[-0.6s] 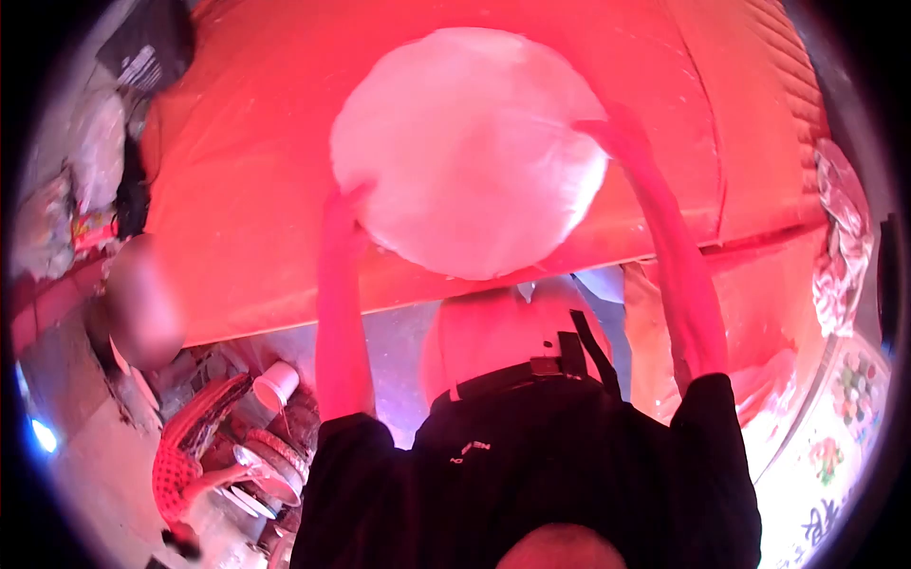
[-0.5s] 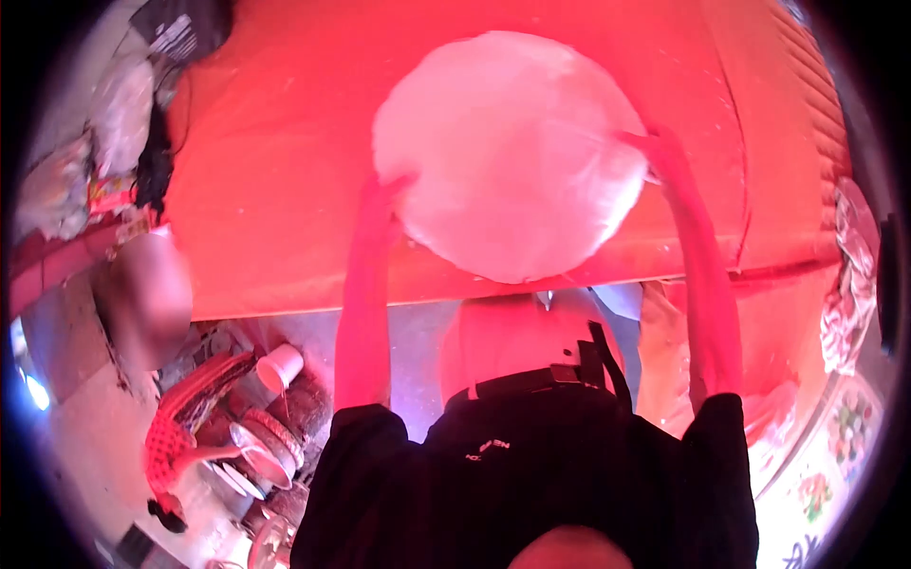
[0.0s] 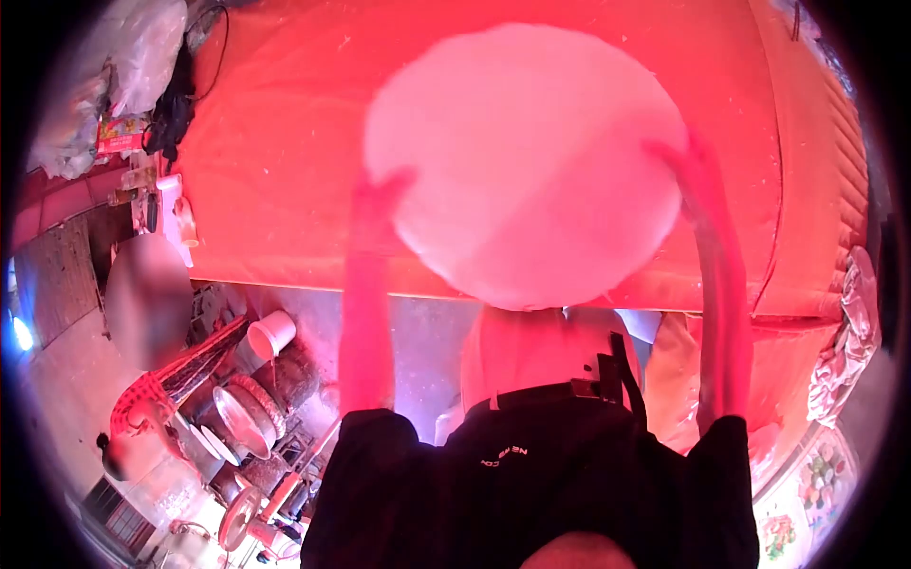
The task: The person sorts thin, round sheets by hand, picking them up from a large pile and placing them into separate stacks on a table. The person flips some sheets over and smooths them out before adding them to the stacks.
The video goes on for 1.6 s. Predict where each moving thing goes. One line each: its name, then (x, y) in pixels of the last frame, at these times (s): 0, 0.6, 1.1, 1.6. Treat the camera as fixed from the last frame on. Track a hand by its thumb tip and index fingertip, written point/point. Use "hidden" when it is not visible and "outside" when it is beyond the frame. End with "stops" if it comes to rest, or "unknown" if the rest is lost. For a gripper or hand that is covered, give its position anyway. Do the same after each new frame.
stack of thin round white sheets: (524, 164) (328, 137) (327, 137) (345, 154)
left hand: (399, 170)/(398, 150) (271, 201)/(275, 199) (275, 199)/(279, 196) (294, 246)/(295, 246)
right hand: (643, 154)/(641, 135) (534, 167)/(544, 136) (545, 208)/(563, 178) (543, 199)/(568, 167)

